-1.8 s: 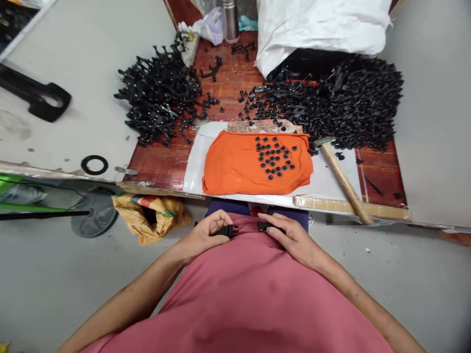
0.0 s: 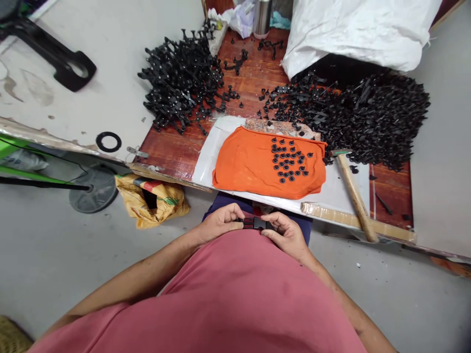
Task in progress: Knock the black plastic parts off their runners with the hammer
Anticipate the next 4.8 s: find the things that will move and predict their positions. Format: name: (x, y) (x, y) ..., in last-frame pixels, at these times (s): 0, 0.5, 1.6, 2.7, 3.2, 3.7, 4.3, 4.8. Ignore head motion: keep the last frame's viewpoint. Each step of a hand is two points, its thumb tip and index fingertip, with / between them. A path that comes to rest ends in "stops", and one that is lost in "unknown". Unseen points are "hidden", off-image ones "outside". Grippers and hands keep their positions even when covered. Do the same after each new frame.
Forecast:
left hand: (247, 224)/(242, 220) (247, 222)/(241, 219) (240, 233)/(237, 229) (212, 178)/(214, 184) (191, 116)/(183, 91) (216, 93)/(215, 74) (234, 115)/(236, 111) (236, 115)/(236, 117)
right hand: (261, 232)/(261, 221) (257, 234)/(256, 223) (312, 286)/(295, 262) (327, 223)/(317, 218) (320, 195)/(305, 192) (295, 111)/(285, 113) (254, 62)/(251, 51) (306, 68)/(315, 70)

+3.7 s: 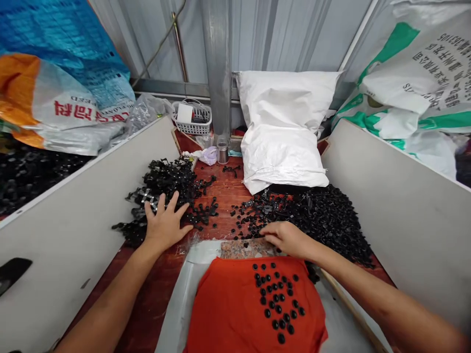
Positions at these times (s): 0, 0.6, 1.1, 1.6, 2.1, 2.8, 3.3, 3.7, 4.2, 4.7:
black plastic runner with round parts: hidden hidden hidden hidden hidden hidden hidden hidden (297, 256) (264, 332)
left hand: (188, 221)/(187, 205) (208, 244)/(209, 235) (210, 244)/(210, 239) (213, 245)/(211, 242) (213, 246)/(211, 242) (213, 245)/(211, 242) (213, 244)/(212, 242) (212, 245)/(211, 242) (246, 264)/(247, 245) (270, 305)/(258, 288)
right hand: (266, 236)/(257, 236) (221, 189)/(218, 181) (261, 187)/(268, 185) (276, 201)/(277, 196) (284, 188)/(285, 181) (274, 192)/(276, 185) (284, 216)/(281, 205) (301, 224)/(295, 224) (300, 248)/(292, 251) (262, 322)/(261, 331)

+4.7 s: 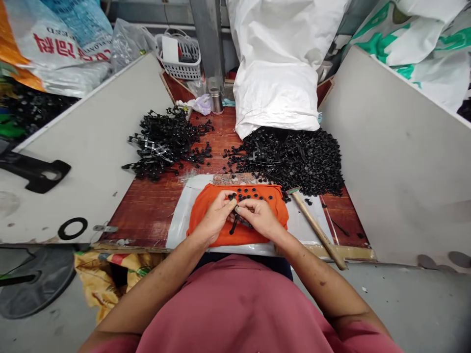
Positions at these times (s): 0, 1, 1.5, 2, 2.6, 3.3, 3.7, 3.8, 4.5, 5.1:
wooden-handled hammer with green head: (316, 227) (310, 217) (301, 237) (290, 240) (289, 240) (277, 229) (278, 227) (272, 231) (281, 229) (284, 230)
black plastic runner with round parts: (236, 216) (227, 219) (238, 222) (240, 223) (238, 223) (240, 223) (239, 224) (239, 224) (227, 222) (234, 218)
left hand: (240, 200)/(236, 197) (231, 206)/(230, 213) (239, 208)/(238, 213) (239, 210)/(238, 213) (238, 209)/(239, 213) (239, 211)/(235, 211) (239, 210)/(236, 212) (239, 210)/(236, 212) (225, 221)/(225, 223) (236, 222)/(232, 223)
right hand: (234, 209)/(235, 217) (313, 228)/(317, 227) (303, 248)/(298, 239) (296, 249)/(287, 238) (295, 246)/(296, 261) (286, 240)/(278, 221) (281, 238)/(275, 220) (279, 239)/(273, 222) (287, 239)/(279, 221) (291, 241)/(284, 224)

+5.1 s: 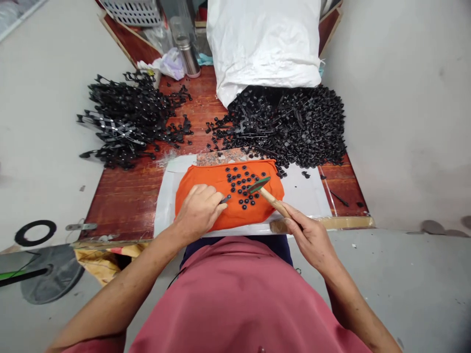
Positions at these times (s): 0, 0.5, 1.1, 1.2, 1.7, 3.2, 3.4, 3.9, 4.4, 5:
wooden-handled hammer with green head: (280, 208) (283, 212) (271, 214) (272, 214) (268, 210) (283, 217) (283, 218) (284, 216) (284, 216) (283, 222)
black plastic runner with round parts: (224, 200) (235, 203) (237, 202) (238, 203) (228, 213) (233, 202) stops
left hand: (226, 205)/(222, 206) (238, 205)/(233, 209) (238, 206)/(234, 210) (238, 206)/(234, 210) (227, 211)/(237, 209) (236, 206)/(232, 210) stops
right hand: (287, 219)/(279, 201) (290, 222)/(282, 205) (282, 225)/(273, 206) (281, 224)/(273, 205) (274, 219)/(266, 201) (294, 228)/(285, 209) (295, 232)/(287, 211) (296, 229)/(287, 209) (296, 231)/(286, 209) (290, 235)/(281, 214)

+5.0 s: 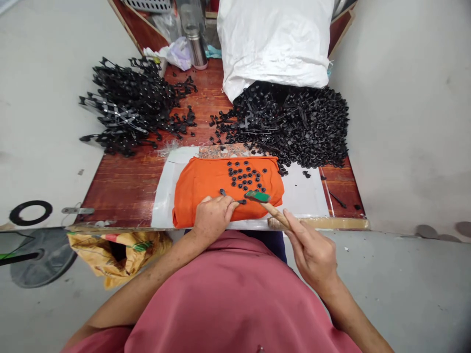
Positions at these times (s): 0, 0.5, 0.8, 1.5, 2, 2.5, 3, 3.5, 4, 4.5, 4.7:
wooden-handled hammer with green head: (281, 218) (278, 209) (262, 197) (240, 201) (232, 198) (278, 212) (277, 224) (278, 223) (276, 213) (265, 213) (264, 214)
black plastic runner with round parts: (232, 199) (232, 198) (227, 197) (192, 216) (180, 201) (224, 194) stops
left hand: (235, 203)/(231, 208) (236, 202)/(232, 207) (232, 200)/(227, 207) (199, 219)/(194, 225) (184, 206)/(185, 212) (225, 197)/(222, 204) (229, 199)/(225, 204) stops
right hand: (287, 231)/(280, 210) (276, 219)/(271, 206) (263, 208)/(258, 202) (245, 200)/(247, 203) (236, 197)/(239, 197) (282, 223)/(276, 211) (282, 232)/(275, 220) (283, 232)/(277, 219) (279, 223)/(273, 204) (273, 223)/(268, 204) (272, 222)/(267, 204)

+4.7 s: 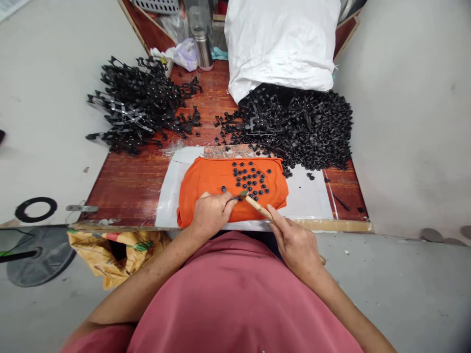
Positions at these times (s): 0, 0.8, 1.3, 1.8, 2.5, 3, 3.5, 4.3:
wooden-handled hammer with green head: (269, 216) (280, 214) (275, 216) (276, 213) (268, 216) (283, 208) (302, 204) (298, 202)
right hand: (277, 223)/(272, 205) (286, 226)/(282, 207) (280, 226)/(275, 206) (281, 226)/(278, 206) (276, 224)/(270, 205) (286, 219)/(281, 200) (304, 211)/(301, 194) (303, 210)/(297, 198)

